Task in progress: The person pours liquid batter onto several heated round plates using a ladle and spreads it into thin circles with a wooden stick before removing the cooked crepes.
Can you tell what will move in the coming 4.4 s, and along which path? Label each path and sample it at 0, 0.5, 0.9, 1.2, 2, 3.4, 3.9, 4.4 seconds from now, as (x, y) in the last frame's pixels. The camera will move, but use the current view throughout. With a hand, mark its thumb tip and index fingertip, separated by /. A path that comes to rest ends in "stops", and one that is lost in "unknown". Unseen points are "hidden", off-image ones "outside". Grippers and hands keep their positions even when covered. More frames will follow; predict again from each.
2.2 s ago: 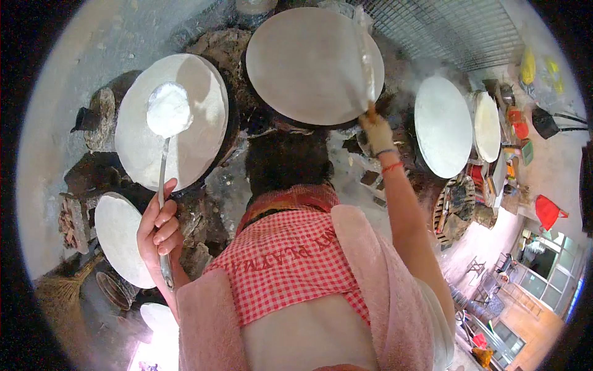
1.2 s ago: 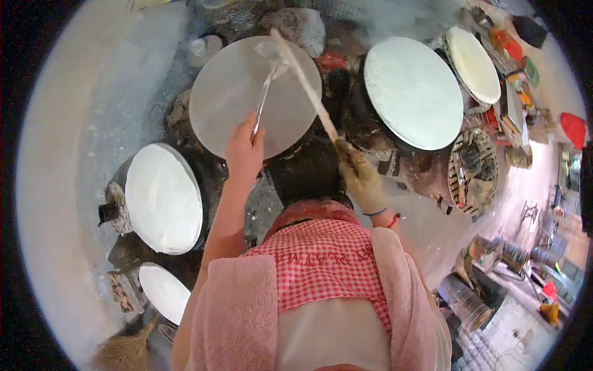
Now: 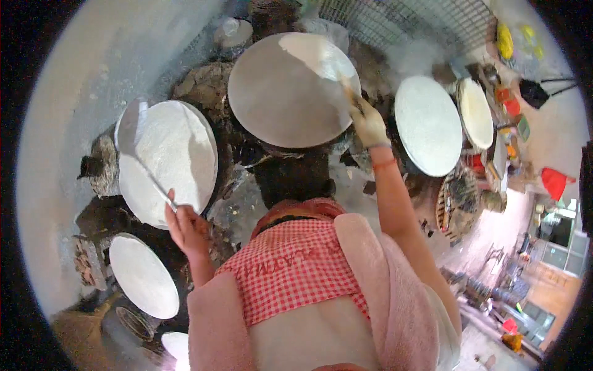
metal ladle: (139, 160) (155, 174) (176, 186) (171, 237) (167, 237) (252, 152) (237, 168) (167, 276)
wooden spreading stick: (341, 79) (318, 70) (320, 63) (343, 78) (342, 70) (308, 122) (322, 124) (311, 140)
left hand: (183, 201)/(175, 187) (198, 209)/(187, 197) (230, 221)/(215, 207) (230, 252)/(214, 240) (221, 243)/(208, 232) (269, 202)/(255, 183) (266, 236)/(256, 212) (198, 294)/(194, 282)
right hand: (347, 104)/(346, 95) (335, 105)/(335, 97) (340, 95)/(336, 87) (358, 109)/(350, 99) (359, 82)/(354, 78) (354, 136)/(350, 129) (321, 170)/(318, 165) (335, 186)/(327, 173)

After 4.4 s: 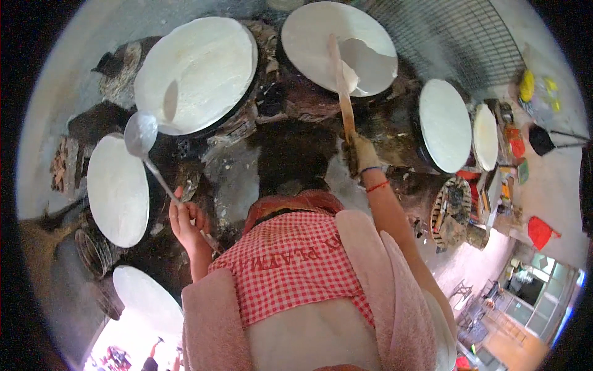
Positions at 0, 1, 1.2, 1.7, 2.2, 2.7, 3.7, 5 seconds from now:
metal ladle: (153, 169) (251, 149) (276, 172) (214, 184) (216, 136) (316, 58) (298, 78) (133, 264)
wooden spreading stick: (343, 93) (391, 85) (390, 63) (387, 72) (389, 70) (385, 66) (331, 83) outside
left hand: (180, 202)/(180, 188) (301, 187)/(288, 172) (319, 202)/(310, 188) (253, 216)/(243, 201) (246, 173)/(237, 159) (323, 100)/(319, 91) (277, 120)/(302, 105) (151, 296)/(148, 278)
right hand: (353, 142)/(349, 127) (400, 128)/(397, 116) (400, 106)/(399, 97) (391, 97)/(391, 92) (397, 106)/(397, 98) (395, 87)/(391, 81) (350, 119)/(350, 109) (253, 30)/(263, 30)

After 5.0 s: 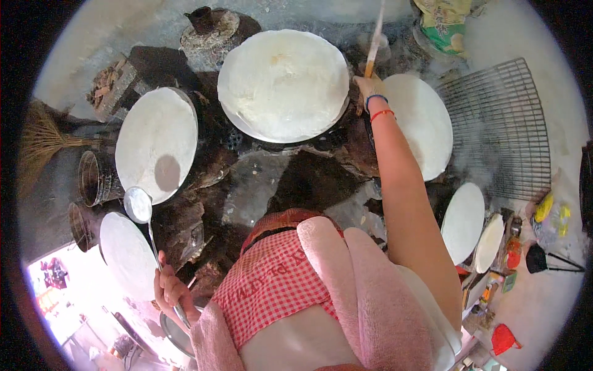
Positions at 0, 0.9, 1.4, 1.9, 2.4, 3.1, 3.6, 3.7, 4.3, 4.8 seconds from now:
metal ladle: (151, 234) (177, 195) (299, 205) (408, 258) (399, 282) (266, 366) outside outside (237, 338) (231, 370)
wooden spreading stick: (375, 42) (439, 16) (530, 281) (522, 231) (492, 217) (442, 215) (265, 341) (255, 347) (236, 344) (229, 350)
thin round crepe: (284, 85) (354, 97) (478, 256) (500, 260) (490, 243) stops
left hand: (156, 272)/(162, 255) (176, 215)/(191, 204) (258, 229)/(292, 225) (381, 293)/(400, 274) (360, 354)/(385, 324) outside/(271, 368) outside outside (247, 341)/(253, 338) (234, 369)/(235, 366)
right hand: (354, 75)/(360, 79) (404, 93)/(405, 82) (519, 284)/(522, 280) (510, 265)/(512, 259) (477, 261)/(479, 256) (438, 250)/(446, 236) (297, 335)/(280, 329) (285, 344)/(273, 336) (246, 346)/(240, 338) (241, 346)/(233, 345)

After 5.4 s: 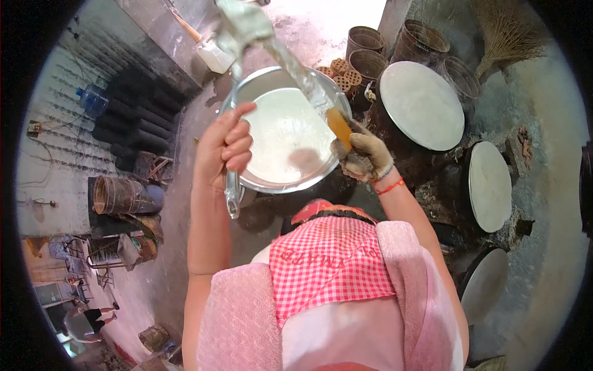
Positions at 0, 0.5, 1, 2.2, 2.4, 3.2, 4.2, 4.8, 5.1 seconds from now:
metal ladle: (235, 83) (244, 130) (345, 165) (513, 246) (512, 220) (509, 182) (511, 194) (516, 184) (518, 189)
wooden spreading stick: (310, 88) (329, 144) (449, 224) (495, 298) (488, 305) (492, 300) (505, 274) (500, 280) (501, 268)
left hand: (229, 111)/(252, 109) (238, 152)/(253, 149) (326, 175)/(329, 183) (507, 252)/(505, 253) (505, 222)/(501, 224) (500, 190)/(499, 190) (498, 209)/(498, 206) (503, 201)/(505, 198) (508, 201)/(509, 199)
right hand: (351, 138)/(333, 116) (377, 184)/(369, 172) (421, 261)/(429, 259) (477, 299)/(476, 301) (474, 308)/(471, 309) (477, 300)/(476, 302) (489, 285)/(486, 283) (490, 302)/(487, 299) (492, 292)/(490, 290)

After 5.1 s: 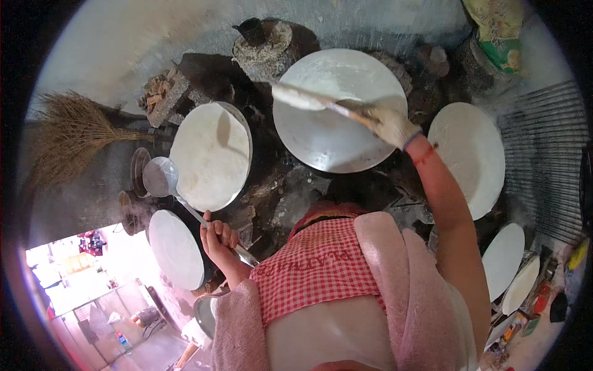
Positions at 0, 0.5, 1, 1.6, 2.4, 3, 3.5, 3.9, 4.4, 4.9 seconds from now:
metal ladle: (187, 206) (231, 148) (279, 186) (206, 188) (186, 237) (178, 314) (141, 276) (123, 252) (208, 217) (292, 188)
wooden spreading stick: (329, 105) (336, 123) (340, 155) (299, 140) (362, 181) (401, 156) (389, 146) (360, 148) (347, 139) (368, 161)
left hand: (208, 223)/(206, 210) (242, 189)/(232, 174) (281, 225)/(273, 203) (216, 222)/(219, 204) (178, 279)/(188, 248) (287, 350)/(283, 345) (287, 340)/(284, 336) (238, 302)/(228, 294) (220, 250)/(210, 225) (297, 201)/(301, 196)
right hand: (370, 119)/(370, 112) (385, 142)/(384, 133) (389, 191)/(387, 178) (303, 182)/(304, 185) (366, 218)/(375, 216) (409, 197)/(412, 195) (402, 173)/(404, 165) (368, 181)/(374, 168) (362, 188)/(363, 179) (392, 202)/(389, 193)

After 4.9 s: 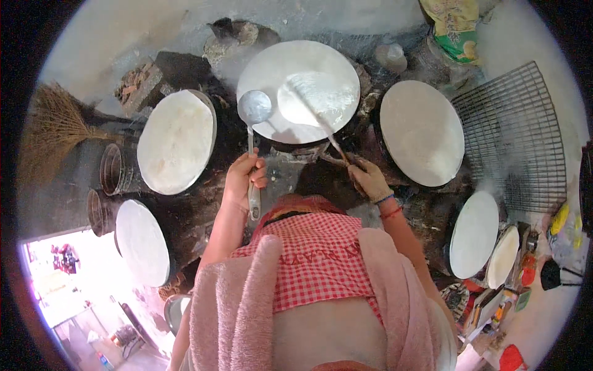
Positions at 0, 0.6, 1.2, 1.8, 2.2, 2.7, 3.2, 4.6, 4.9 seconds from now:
metal ladle: (250, 142) (253, 139) (138, 263) (158, 310) (170, 319) (167, 308) (218, 287) (424, 252) (258, 301)
wooden spreading stick: (322, 124) (342, 99) (288, 131) (171, 173) (138, 198) (142, 16) (545, 154) (490, 280) (454, 192)
thin round crepe: (176, 142) (176, 142) (176, 142) (176, 142) (174, 142) (178, 78) (447, 151) (507, 263) (507, 263)
left hand: (255, 154)/(258, 150) (245, 165)/(262, 146) (145, 288)/(146, 268) (169, 328)/(166, 313) (181, 338)/(177, 323) (178, 335)/(177, 317) (209, 309)/(218, 304) (404, 284)/(422, 261) (243, 331)/(261, 310)
right hand: (348, 160)/(344, 154) (352, 138)/(348, 133) (308, 151)/(309, 143) (194, 201)/(197, 186) (163, 177)/(162, 174) (151, 52)/(162, 43) (526, 157)/(517, 154) (500, 274)/(498, 275) (417, 229)/(414, 228)

